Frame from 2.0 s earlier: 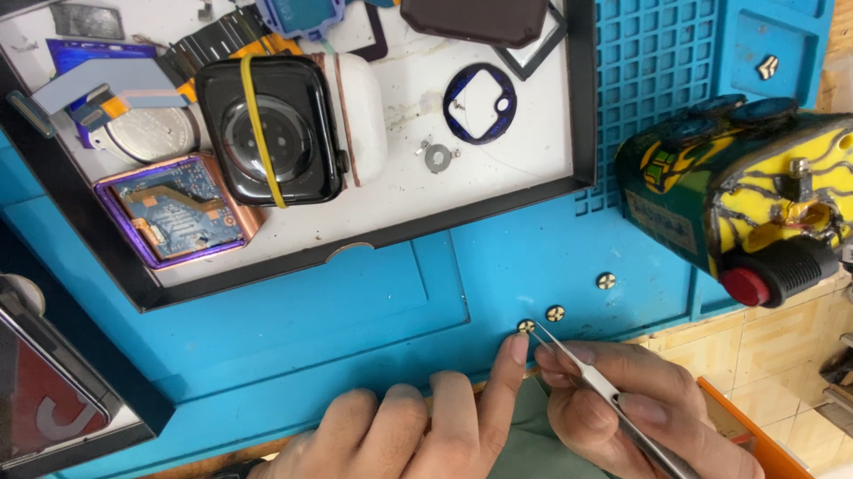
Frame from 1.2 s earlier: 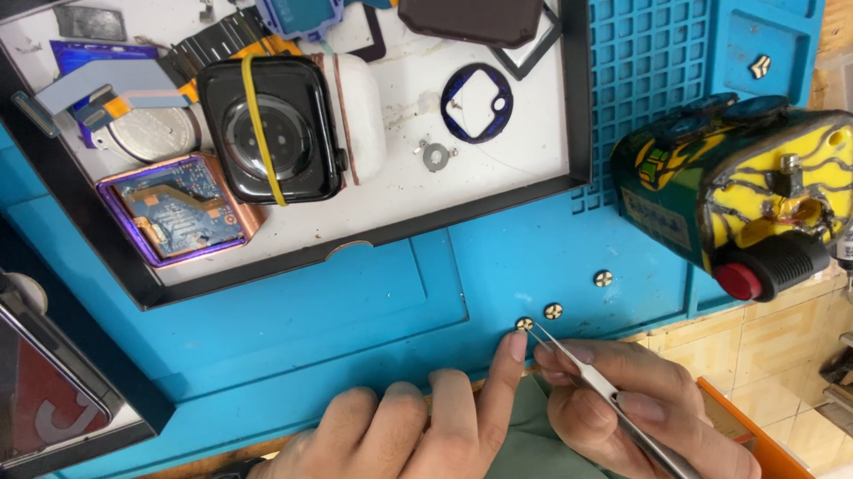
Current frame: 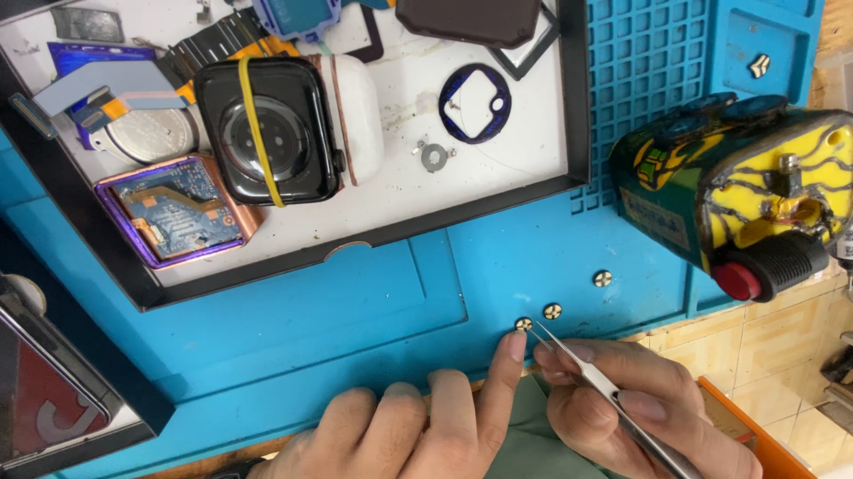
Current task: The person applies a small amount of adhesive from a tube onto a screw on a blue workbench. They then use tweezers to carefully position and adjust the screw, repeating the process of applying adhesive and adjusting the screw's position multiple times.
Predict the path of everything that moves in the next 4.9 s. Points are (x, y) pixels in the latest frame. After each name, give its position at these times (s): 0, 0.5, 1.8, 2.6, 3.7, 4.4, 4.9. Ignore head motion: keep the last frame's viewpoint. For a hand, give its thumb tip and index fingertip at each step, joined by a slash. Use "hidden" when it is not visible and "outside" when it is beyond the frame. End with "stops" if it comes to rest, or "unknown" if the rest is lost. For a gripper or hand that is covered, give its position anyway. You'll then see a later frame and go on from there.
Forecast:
metal tweezers: (637, 431) (635, 429) (635, 432) (634, 432) (635, 433) (692, 431) outside
left hand: (518, 348)/(505, 337) (515, 351)/(506, 340) (516, 351)/(503, 340) (513, 350)/(510, 334) (525, 351)/(480, 362) (526, 344)/(439, 393) outside
right hand: (582, 397)/(652, 405) (564, 406)/(639, 392) (563, 408)/(639, 397) (560, 410)/(636, 403) (566, 410)/(640, 399) (648, 410)/(697, 391) outside

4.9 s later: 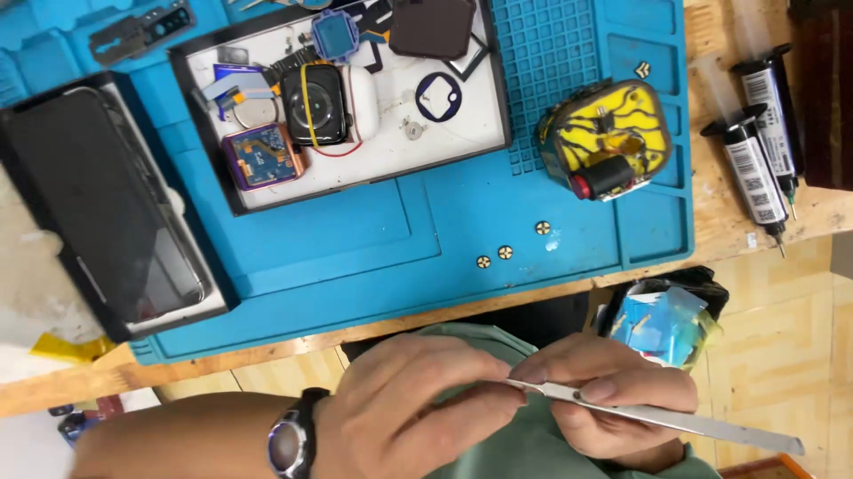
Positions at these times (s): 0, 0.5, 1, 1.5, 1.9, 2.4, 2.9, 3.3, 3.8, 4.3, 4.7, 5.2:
metal tweezers: (646, 414) (715, 471) (601, 368) (578, 330) (573, 328) (569, 323) (587, 330) (569, 307) (565, 304) (566, 306) stops
left hand: (495, 397)/(512, 393) (494, 429)/(457, 433) (474, 319)/(466, 296) (479, 307)/(473, 277) (479, 310)/(470, 282) (474, 307)/(468, 277) (477, 303)/(476, 276) stops
right hand: (568, 403)/(608, 382) (619, 478)/(642, 469) (556, 331)/(574, 331) (542, 316)/(557, 297) (536, 325)/(551, 304) (535, 317)/(559, 300) (576, 322)/(606, 296) (532, 303)/(561, 286) (527, 300)/(553, 280) (530, 304)/(555, 281) stops

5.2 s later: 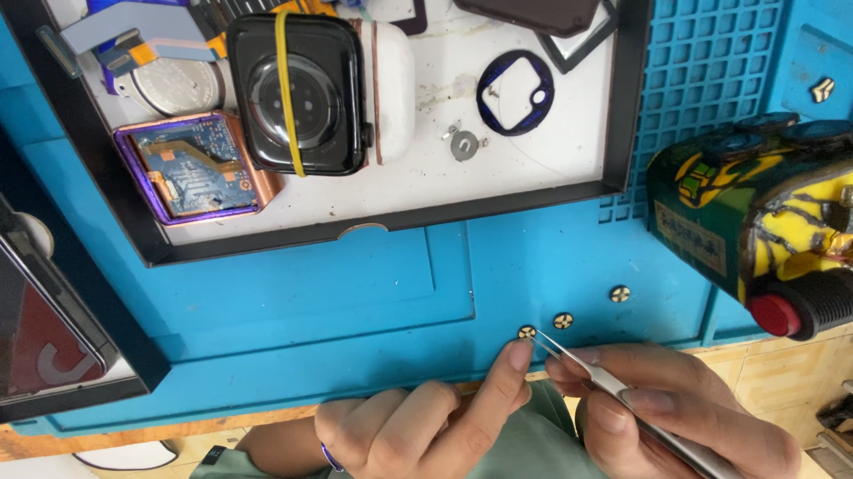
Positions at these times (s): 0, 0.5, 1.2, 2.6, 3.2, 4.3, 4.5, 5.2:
right hand: (599, 413)/(638, 388) (601, 416)/(648, 397) (601, 415)/(648, 396) (601, 420)/(648, 395) (608, 401)/(662, 388) (586, 426)/(646, 414) (590, 420)/(650, 407) (584, 423)/(640, 407)

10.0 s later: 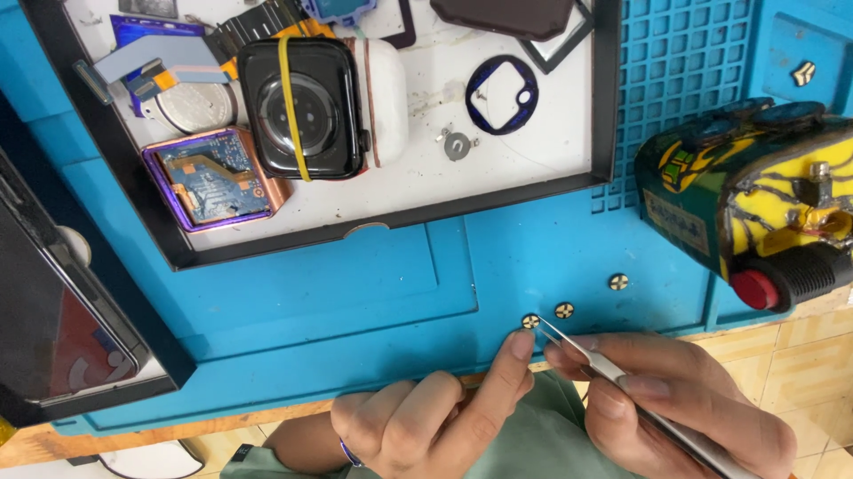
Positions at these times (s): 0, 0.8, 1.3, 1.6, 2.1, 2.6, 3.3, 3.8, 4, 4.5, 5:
metal tweezers: (653, 418) (655, 420) (669, 426) outside outside outside outside outside outside (739, 468) (686, 412)
left hand: (521, 375)/(523, 353) (518, 373)/(517, 344) (523, 382)/(527, 357) (534, 433)/(512, 412) outside (552, 404)/(569, 405) (541, 403)/(552, 367) (527, 375)/(537, 363) (524, 382)/(538, 362) (525, 394)/(526, 356) (495, 394)/(524, 345)
right hand: (590, 396)/(636, 374) (595, 395)/(651, 387) (597, 395)/(648, 381) (658, 448)/(715, 428) outside outside outside/(775, 455) outside/(738, 454) (684, 455)/(708, 424) (642, 411)/(682, 391) (615, 385)/(618, 366)

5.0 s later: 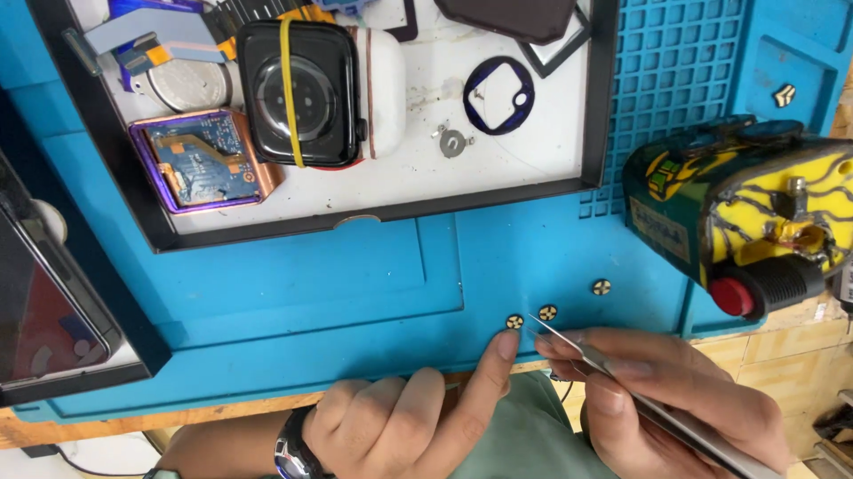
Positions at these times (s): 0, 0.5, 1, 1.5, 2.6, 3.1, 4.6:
metal tweezers: (662, 414) (656, 410) (658, 415) (658, 417) (706, 447) (666, 419) (661, 417)
left hand: (477, 391)/(508, 344) (489, 388)/(510, 345) (469, 390)/(509, 343) (468, 392)/(509, 344) (489, 380)/(484, 379) (506, 379)/(508, 344) (505, 369)/(507, 342)
right hand: (596, 386)/(599, 368) (590, 385)/(602, 359) (588, 378)/(599, 363) (587, 383)/(593, 367) (634, 428)/(656, 402) (594, 387)/(613, 367) (591, 383)/(610, 370)

